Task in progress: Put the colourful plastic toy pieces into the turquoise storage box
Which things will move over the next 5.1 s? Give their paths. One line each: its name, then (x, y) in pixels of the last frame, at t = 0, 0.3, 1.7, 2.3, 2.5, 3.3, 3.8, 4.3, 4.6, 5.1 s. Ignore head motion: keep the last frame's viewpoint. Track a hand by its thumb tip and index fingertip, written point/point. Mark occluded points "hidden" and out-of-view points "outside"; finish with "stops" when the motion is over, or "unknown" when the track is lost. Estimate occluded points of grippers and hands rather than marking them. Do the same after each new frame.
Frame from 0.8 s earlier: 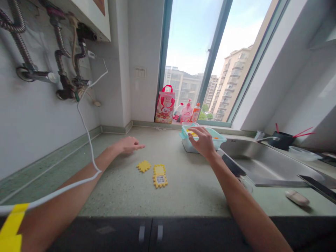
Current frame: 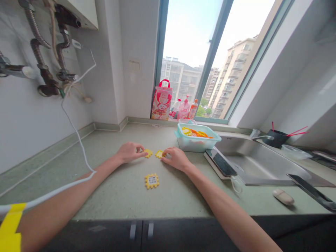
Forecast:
turquoise storage box: (197, 139) (197, 139) (197, 139) (197, 139) (197, 139) (197, 139) (197, 139) (169, 141) (151, 151) (154, 149)
yellow toothed toy piece: (149, 153) (148, 155) (148, 159) (200, 121) hidden hidden hidden hidden hidden hidden
yellow square toy piece: (160, 155) (158, 148) (150, 159) (201, 121) hidden hidden hidden hidden hidden hidden
yellow toy piece with printed white centre: (152, 181) (152, 181) (152, 181) (152, 181) (152, 181) (178, 132) hidden hidden hidden hidden
heap of colourful plastic toy pieces: (196, 133) (196, 133) (196, 133) (196, 133) (196, 133) (196, 133) (196, 133) (171, 135) (151, 144) (154, 142)
left hand: (148, 153)/(144, 152) (143, 147)/(144, 150) (146, 164)/(148, 156) (147, 158)/(150, 144) (148, 168)/(154, 161) (148, 158)/(147, 155) (148, 159)/(149, 159) (132, 136)/(139, 137) (125, 131)/(129, 129) (131, 138)/(133, 136)
right hand: (162, 159)/(163, 157) (160, 153)/(160, 151) (151, 164)/(150, 160) (197, 128)/(199, 125) (203, 128)/(205, 127) (179, 140)/(179, 132) (203, 129)/(201, 131) (164, 148)/(166, 148) (177, 138)/(171, 138) (182, 134)/(184, 130)

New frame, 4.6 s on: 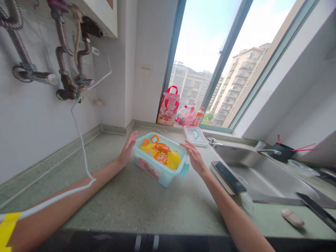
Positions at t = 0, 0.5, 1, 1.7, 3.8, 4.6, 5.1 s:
turquoise storage box: (160, 160) (165, 158) (165, 157) (167, 157) (161, 165) (171, 146) (186, 145)
translucent lid with turquoise handle: (195, 136) (195, 136) (198, 133) (201, 120) (167, 146) (174, 135) (189, 135)
heap of colourful plastic toy pieces: (161, 152) (166, 151) (166, 148) (169, 150) hidden hidden hidden
left hand: (136, 138)/(139, 134) (143, 146)/(144, 143) (144, 152)/(143, 153) (141, 154)/(147, 148) unknown
right hand: (187, 148)/(180, 147) (189, 142)/(191, 138) (194, 139)/(195, 136) (195, 136)/(200, 129) (174, 145)/(171, 137) (178, 137)/(178, 136) unknown

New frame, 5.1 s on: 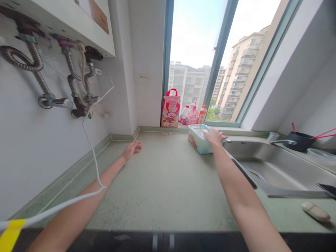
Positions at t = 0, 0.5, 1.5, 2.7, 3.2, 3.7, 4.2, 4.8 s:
turquoise storage box: (191, 144) (206, 141) (206, 141) (206, 141) (206, 140) (184, 145) (168, 163) (168, 164)
translucent lid with turquoise handle: (192, 134) (207, 133) (207, 133) (207, 133) (207, 133) (184, 135) (167, 149) (168, 150)
left hand: (139, 140)/(142, 143) (150, 158)/(150, 152) (149, 156)/(139, 153) (144, 158)/(138, 156) (145, 156)/(139, 157) (140, 145)/(140, 148) (148, 148)/(149, 138) (145, 148)/(151, 145)

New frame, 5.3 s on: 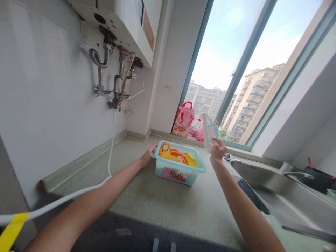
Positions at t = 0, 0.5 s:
translucent lid with turquoise handle: (209, 133) (211, 146)
right hand: (212, 139)/(210, 140) (213, 149)/(213, 151)

